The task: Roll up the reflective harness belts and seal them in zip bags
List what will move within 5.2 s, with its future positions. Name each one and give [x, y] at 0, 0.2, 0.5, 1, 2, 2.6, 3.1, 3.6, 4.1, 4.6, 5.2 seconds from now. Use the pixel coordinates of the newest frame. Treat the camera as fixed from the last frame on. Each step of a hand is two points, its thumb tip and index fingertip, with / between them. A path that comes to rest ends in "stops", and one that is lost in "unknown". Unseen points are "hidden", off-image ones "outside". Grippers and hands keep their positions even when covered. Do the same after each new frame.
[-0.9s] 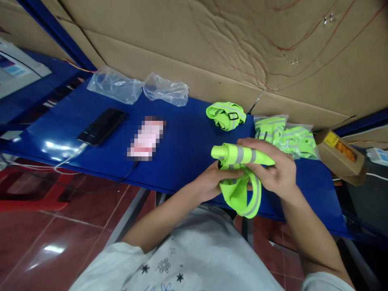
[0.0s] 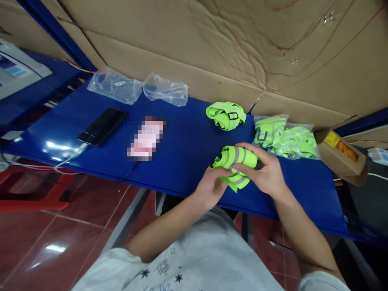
neon green reflective harness belt: [235, 164] [235, 164] [229, 165] [232, 186] [251, 151] [248, 159] [231, 180] [232, 178] [244, 177] [246, 154] [246, 165]
clear zip bag: [166, 90] [166, 90] [166, 90] [166, 90] [175, 88] [209, 142] [218, 151] [214, 153] [213, 153] [216, 157] [220, 163]
left hand: [235, 174]/[230, 158] [228, 171]/[226, 160] [234, 173]/[228, 147] [243, 208]/[234, 157] [162, 77]/[156, 83] [198, 146]/[199, 132] [197, 149]/[193, 147] [193, 154]/[180, 154] [216, 167]/[222, 147] [224, 175]/[233, 141] [232, 185]/[245, 151]
right hand: [232, 165]/[235, 149] [233, 170]/[237, 153] [236, 177]/[225, 187] [251, 180]/[232, 148] [254, 151]/[252, 137] [252, 163]/[244, 143] [232, 189]/[222, 167] [231, 186]/[222, 166] [248, 187]/[236, 165] [244, 155]/[246, 142] [244, 168]/[242, 152]

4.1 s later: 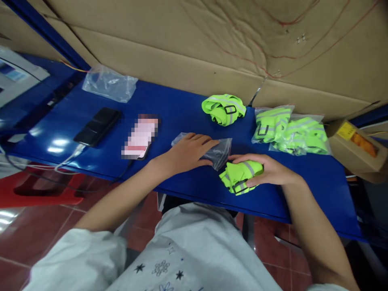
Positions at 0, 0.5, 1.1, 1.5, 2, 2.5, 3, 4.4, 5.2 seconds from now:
neon green reflective harness belt: [241, 176] [245, 150] [244, 163] [243, 151] [240, 151] [241, 147] [238, 147] [206, 170] [213, 160]
clear zip bag: [209, 150] [212, 154] [215, 160] [219, 156] [217, 158] [217, 156] [214, 156] [213, 168] [213, 154]
left hand: [213, 165]/[219, 143] [221, 173]/[231, 136] [229, 184]/[244, 147] [228, 171]/[241, 135] [230, 174]/[239, 136] [235, 170]/[236, 126] [235, 164]/[237, 134] [229, 162]/[233, 158] [221, 123]/[230, 137]
right hand: [246, 186]/[233, 163] [242, 152]/[246, 137] [242, 166]/[240, 148] [241, 150]/[247, 136] [236, 162]/[242, 142] [238, 148]/[247, 137] [232, 158]/[239, 142] [236, 170]/[235, 171] [248, 146]/[246, 146]

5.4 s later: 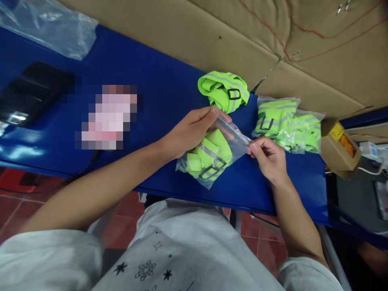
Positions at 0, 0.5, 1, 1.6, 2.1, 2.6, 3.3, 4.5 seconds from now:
neon green reflective harness belt: [208, 156] [213, 161] [217, 168] [215, 173] [213, 179] [213, 180] [273, 127] [257, 104]
clear zip bag: [213, 151] [218, 155] [221, 162] [221, 166] [217, 173] [216, 174] [274, 124] [259, 99]
neon green reflective harness belt: [224, 91] [224, 91] [224, 91] [224, 91] [224, 91] [224, 91] [224, 91] [215, 128]
left hand: [227, 103]/[232, 122] [232, 113]/[236, 127] [239, 122]/[239, 135] [230, 132]/[225, 147] [235, 145]/[226, 155] [235, 140]/[223, 153] [273, 100]/[263, 103] [215, 105]/[214, 114]
right hand: [251, 145]/[251, 153] [249, 146]/[249, 152] [245, 150]/[246, 155] [241, 155]/[240, 156] [235, 158]/[235, 160] [231, 158]/[235, 161] [266, 135]/[266, 126] [230, 145]/[261, 106]

